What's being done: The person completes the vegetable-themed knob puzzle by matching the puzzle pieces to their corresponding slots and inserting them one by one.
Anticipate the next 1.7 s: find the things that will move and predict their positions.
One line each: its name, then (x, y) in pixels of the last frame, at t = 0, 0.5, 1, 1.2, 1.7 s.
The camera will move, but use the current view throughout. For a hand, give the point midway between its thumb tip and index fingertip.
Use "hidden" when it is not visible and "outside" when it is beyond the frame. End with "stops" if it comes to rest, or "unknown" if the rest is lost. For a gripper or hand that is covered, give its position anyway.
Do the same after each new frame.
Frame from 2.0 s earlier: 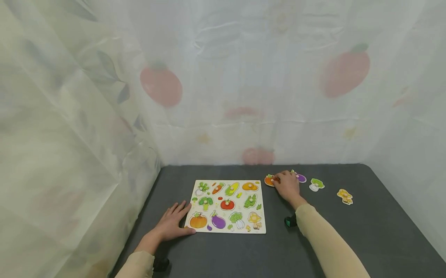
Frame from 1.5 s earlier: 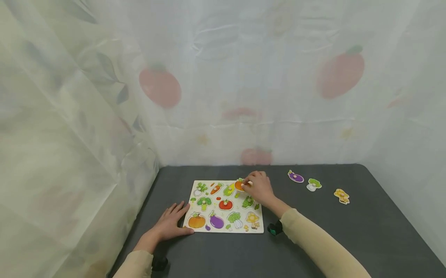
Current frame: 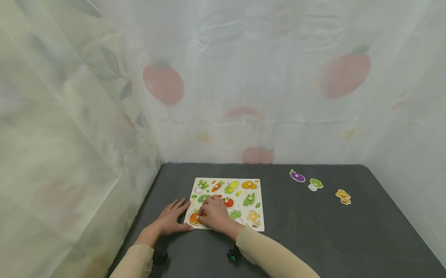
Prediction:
right hand: (192, 219) (191, 219) (191, 219) (191, 219) (210, 200)

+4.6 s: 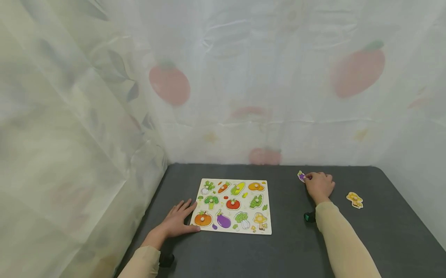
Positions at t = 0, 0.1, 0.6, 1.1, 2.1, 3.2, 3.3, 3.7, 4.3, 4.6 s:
purple eggplant puzzle piece: (305, 178) (304, 178) (297, 174) (269, 183) (226, 218) (223, 221) stops
right hand: (304, 178) (303, 178) (295, 176) (267, 184) (223, 219) (217, 222) stops

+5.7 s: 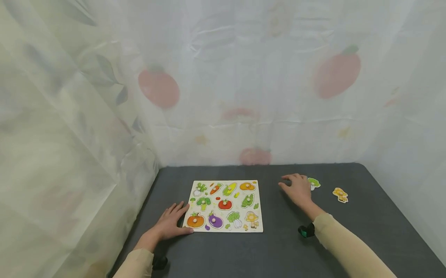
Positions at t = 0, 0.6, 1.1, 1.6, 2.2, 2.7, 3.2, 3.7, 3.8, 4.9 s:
green and white cabbage puzzle piece: (313, 184) (312, 183) (313, 183) (312, 183) (312, 183) (292, 181) (264, 188) (244, 209) (242, 211) (234, 220)
right hand: (277, 182) (307, 182) (312, 184) (312, 185) (312, 185) (292, 182) (261, 190) (240, 211) (239, 213) (231, 221)

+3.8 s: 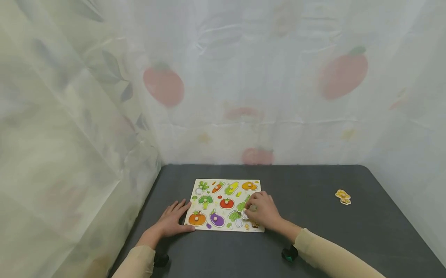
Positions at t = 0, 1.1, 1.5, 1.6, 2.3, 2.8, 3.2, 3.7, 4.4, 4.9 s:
green and white cabbage puzzle piece: (244, 211) (235, 219) stops
yellow mushroom puzzle piece: (343, 197) (343, 197) (343, 197) (343, 197) (343, 197) (343, 196) (342, 195) (342, 196) (339, 195) (302, 192)
right hand: (241, 212) (232, 220) (232, 221) (232, 221) (264, 194) (324, 189) (343, 195) (344, 197) (339, 196) (300, 191)

